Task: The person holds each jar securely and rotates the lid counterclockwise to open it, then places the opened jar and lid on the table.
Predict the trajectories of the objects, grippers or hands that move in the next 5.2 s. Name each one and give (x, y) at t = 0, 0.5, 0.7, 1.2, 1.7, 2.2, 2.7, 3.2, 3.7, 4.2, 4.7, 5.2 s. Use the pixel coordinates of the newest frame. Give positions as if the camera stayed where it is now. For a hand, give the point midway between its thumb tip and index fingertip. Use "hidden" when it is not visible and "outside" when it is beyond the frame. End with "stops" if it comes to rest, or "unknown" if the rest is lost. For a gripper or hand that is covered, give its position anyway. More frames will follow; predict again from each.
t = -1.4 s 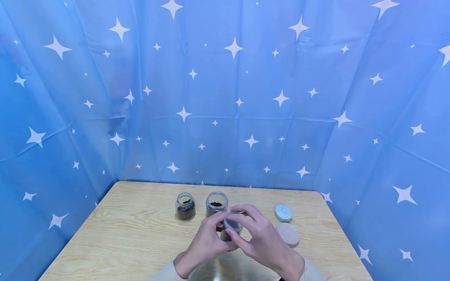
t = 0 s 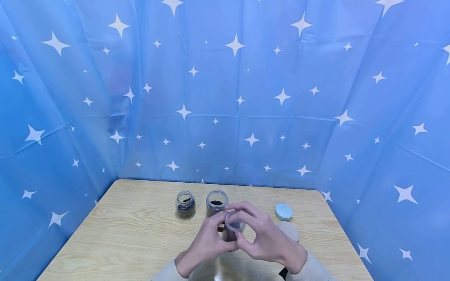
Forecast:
right hand: (238, 229) (233, 220) (233, 219) (234, 219) (235, 220) (235, 222) (237, 226) (238, 227) (238, 227) (233, 220) (231, 223) (233, 225)

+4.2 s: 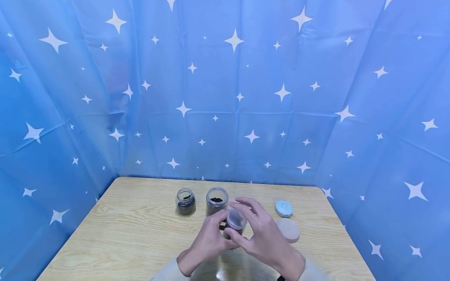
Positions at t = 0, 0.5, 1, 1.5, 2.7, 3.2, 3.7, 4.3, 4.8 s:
translucent plastic lid: (236, 219) (235, 220) (235, 220) (236, 220) (241, 217) (248, 209) (258, 205) (262, 210) (261, 216)
right hand: (232, 217) (231, 221) (233, 222) (234, 222) (241, 217) (248, 207) (257, 203) (261, 207) (262, 216)

